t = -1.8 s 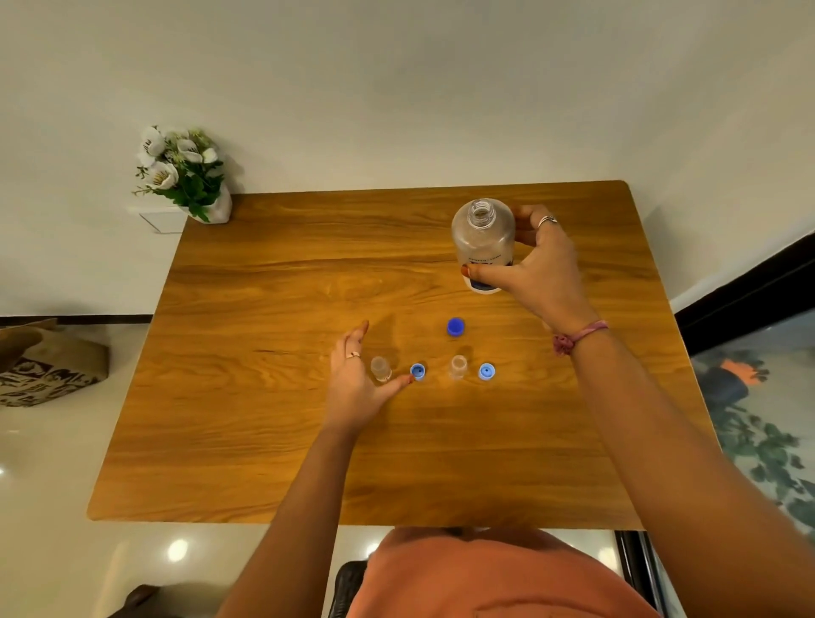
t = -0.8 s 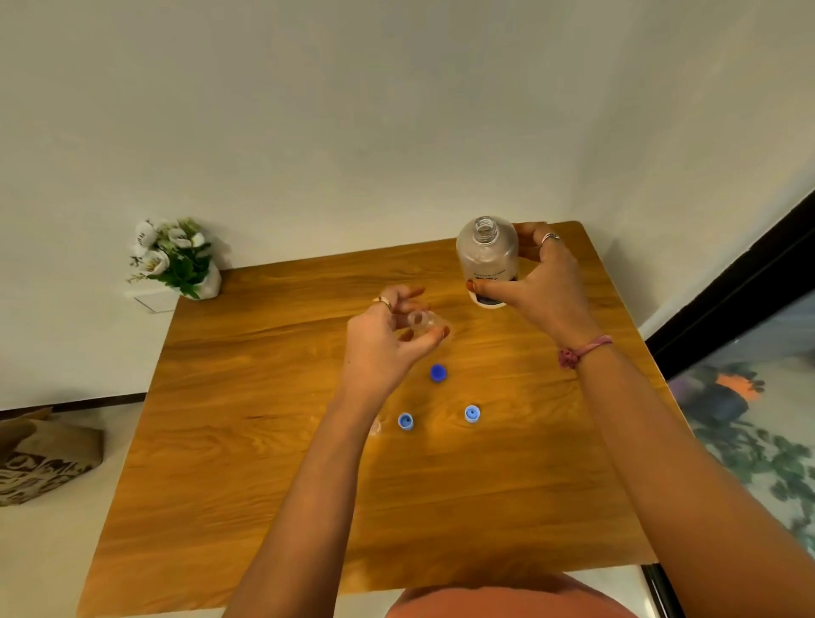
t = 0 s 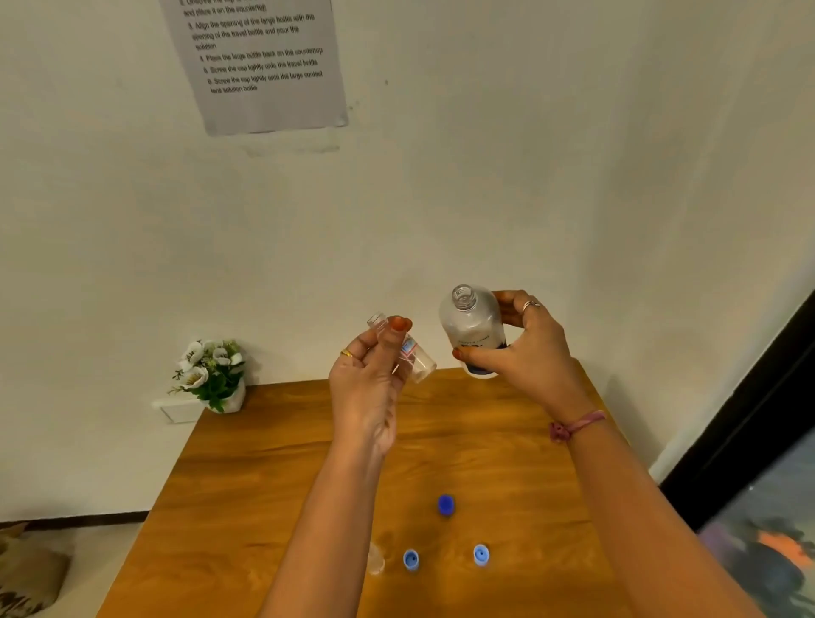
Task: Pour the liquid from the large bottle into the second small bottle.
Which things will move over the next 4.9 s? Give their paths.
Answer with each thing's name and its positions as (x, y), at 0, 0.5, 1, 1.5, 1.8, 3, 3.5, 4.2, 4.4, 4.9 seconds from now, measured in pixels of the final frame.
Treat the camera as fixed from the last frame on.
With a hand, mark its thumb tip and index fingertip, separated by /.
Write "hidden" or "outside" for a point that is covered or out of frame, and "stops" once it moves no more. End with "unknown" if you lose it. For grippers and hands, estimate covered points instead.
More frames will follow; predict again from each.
large clear bottle: (474, 327) (461, 280) (457, 234) (450, 215) (450, 208) (440, 198) stops
small clear bottle: (405, 349) (402, 308) (398, 287) (383, 281) (380, 278) (376, 273) stops
left hand: (403, 325)/(400, 319) (414, 295)/(400, 272) (422, 296)/(390, 276) (406, 285)/(374, 268) (404, 284)/(371, 266) (397, 277)/(368, 264) (396, 275)/(368, 261) stops
right hand: (458, 350)/(485, 293) (441, 313)/(469, 249) (440, 267)/(460, 196) (442, 250)/(452, 175) (445, 241)/(448, 169) (438, 232)/(432, 165) (437, 229)/(431, 162) stops

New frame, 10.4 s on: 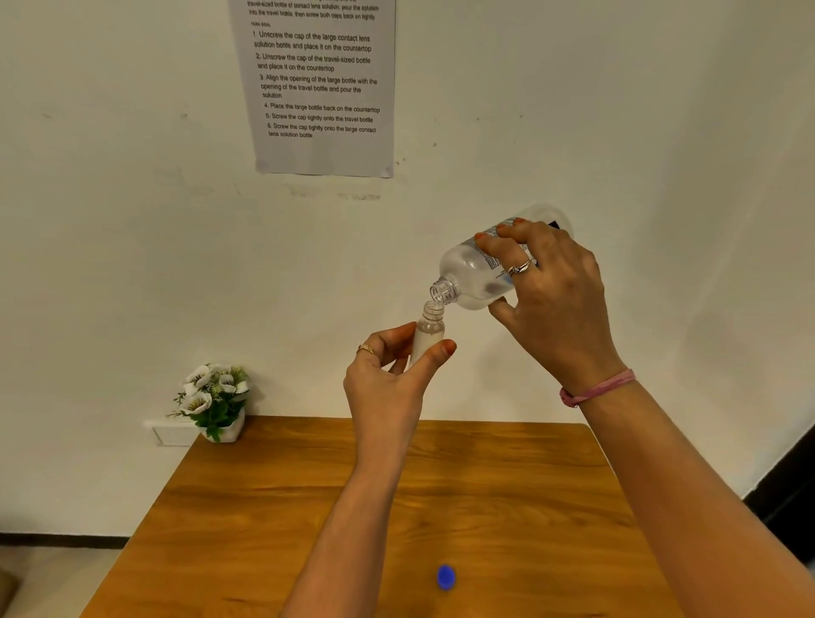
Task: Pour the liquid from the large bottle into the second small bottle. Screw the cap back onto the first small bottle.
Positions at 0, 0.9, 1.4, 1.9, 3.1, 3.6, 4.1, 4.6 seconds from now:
large clear bottle: (495, 260) (497, 260) (498, 262) (491, 303) (516, 519) (481, 514) (399, 542) (396, 546)
small clear bottle: (428, 335) (430, 335) (433, 335) (435, 347) outside outside stops
left hand: (449, 339)/(417, 324) (451, 338)/(419, 323) (454, 339)/(422, 324) (458, 351)/(425, 335) outside/(450, 611) outside/(432, 614) outside outside/(329, 593)
right hand: (491, 287)/(489, 233) (492, 289)/(491, 234) (495, 292)/(494, 234) (481, 333)/(497, 271) (504, 548)/(523, 491) (472, 542)/(490, 487) (392, 570)/(405, 513) (396, 589)/(417, 544)

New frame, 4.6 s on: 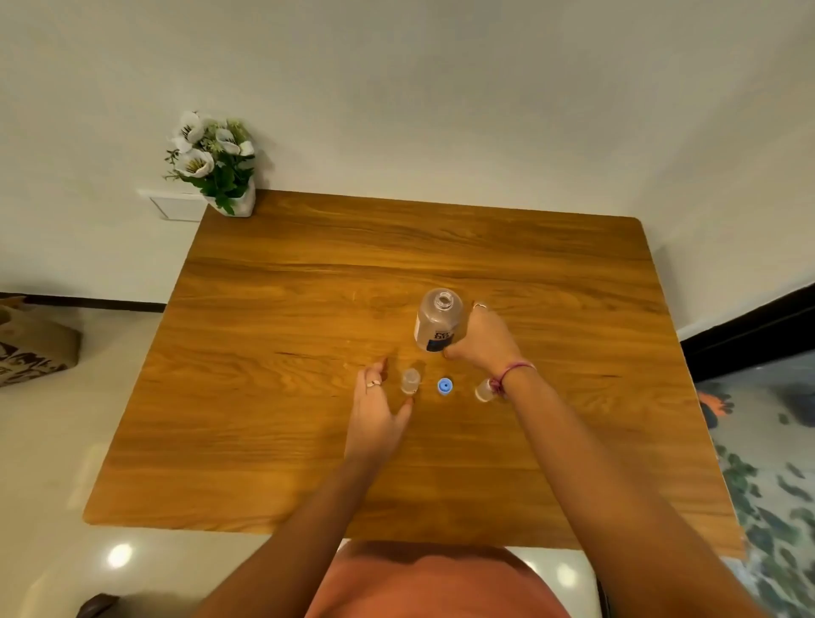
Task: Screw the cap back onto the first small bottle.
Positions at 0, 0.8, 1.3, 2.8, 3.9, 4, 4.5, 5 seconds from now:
small clear bottle: (410, 381) (408, 381) (411, 333) outside (687, 7) (689, 10) (670, 29) (649, 50)
light blue cap: (444, 385) (444, 385) (461, 331) outside outside outside outside outside
left hand: (413, 394)/(379, 354) (410, 389)/(405, 359) (421, 349)/(413, 321) (732, 47)/outside (703, 44)/(646, 7) (704, 48)/(646, 10) (687, 63)/(628, 23) (664, 84)/(612, 46)
right hand: (445, 354)/(464, 320) (446, 377)/(443, 371) (445, 338)/(454, 317) outside outside outside outside outside

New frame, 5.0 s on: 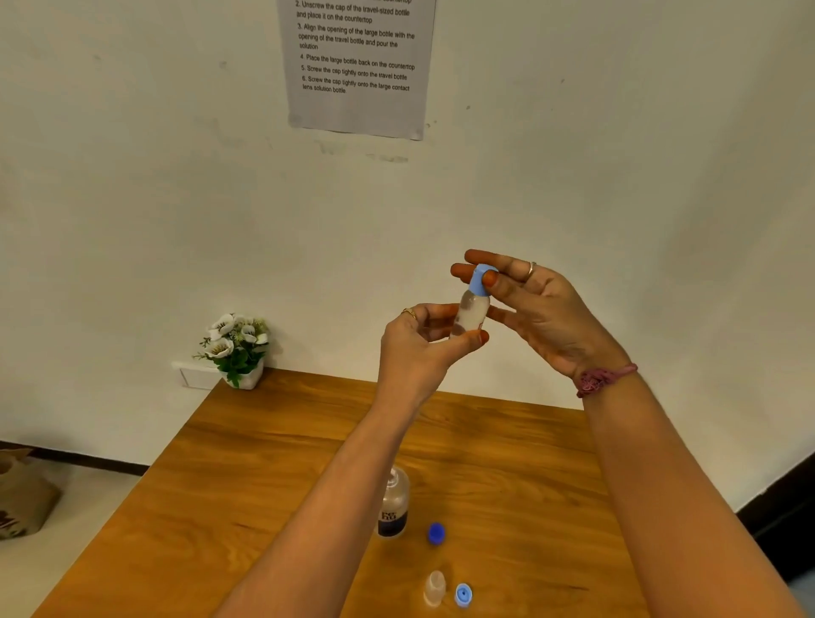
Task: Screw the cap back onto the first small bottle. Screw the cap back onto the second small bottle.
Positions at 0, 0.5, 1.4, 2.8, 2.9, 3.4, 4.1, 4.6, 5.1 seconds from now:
small clear bottle: (470, 313) (458, 325) (386, 556) (385, 582) stops
small clear bottle: (434, 589) (434, 589) (434, 589) (434, 589) (433, 587) (456, 527) (426, 384) (413, 334) (406, 333)
light blue cap: (483, 279) (466, 289) (387, 539) (385, 565) stops
light blue cap: (463, 594) (463, 594) (463, 594) (478, 587) (477, 582) (487, 487) (442, 350) (416, 289) (399, 290)
left hand: (483, 331)/(457, 308) (476, 342)/(449, 321) (401, 566)/(384, 538) (450, 598)/(418, 557) (445, 595)/(422, 556) (475, 538)/(456, 510) (446, 398)/(427, 368) (430, 341)/(415, 317) (424, 339)/(406, 313)
right hand: (489, 276)/(467, 255) (460, 287)/(459, 271) (464, 524)/(457, 505) (467, 595)/(472, 560) (467, 590)/(475, 561) (477, 501)/(478, 473) (450, 359)/(446, 323) (408, 292)/(423, 271) (401, 292)/(427, 241)

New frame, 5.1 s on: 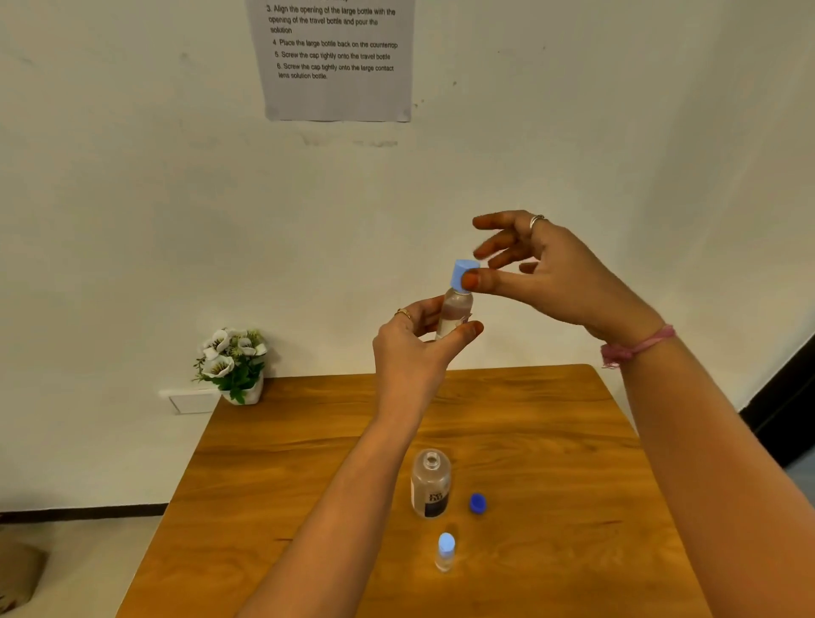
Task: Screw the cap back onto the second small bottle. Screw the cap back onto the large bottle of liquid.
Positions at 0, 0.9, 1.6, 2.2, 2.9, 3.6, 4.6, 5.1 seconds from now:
large clear bottle: (430, 483) (430, 483) (430, 483) (430, 483) (430, 483) (430, 483) (431, 469) (456, 398)
small clear bottle: (453, 316) (463, 328) (475, 330) (484, 367) (480, 538) (472, 554) stops
light blue cap: (465, 274) (475, 290) (485, 297) (493, 337) (483, 520) (474, 540) stops
dark blue cap: (478, 503) (478, 503) (478, 503) (478, 503) (478, 503) (478, 503) (484, 486) (505, 384)
left hand: (476, 319)/(448, 296) (489, 330)/(461, 309) (499, 338)/(472, 318) (501, 394)/(458, 338) (427, 475)/(410, 443) (427, 490)/(395, 448) (453, 492)/(421, 457) (481, 424)/(448, 377)
right hand: (468, 275)/(469, 222) (472, 312)/(475, 258) (479, 303)/(465, 275) (483, 347)/(480, 320) (475, 534)/(481, 503) (481, 561)/(479, 513) (481, 497)/(483, 475) (500, 398)/(505, 368)

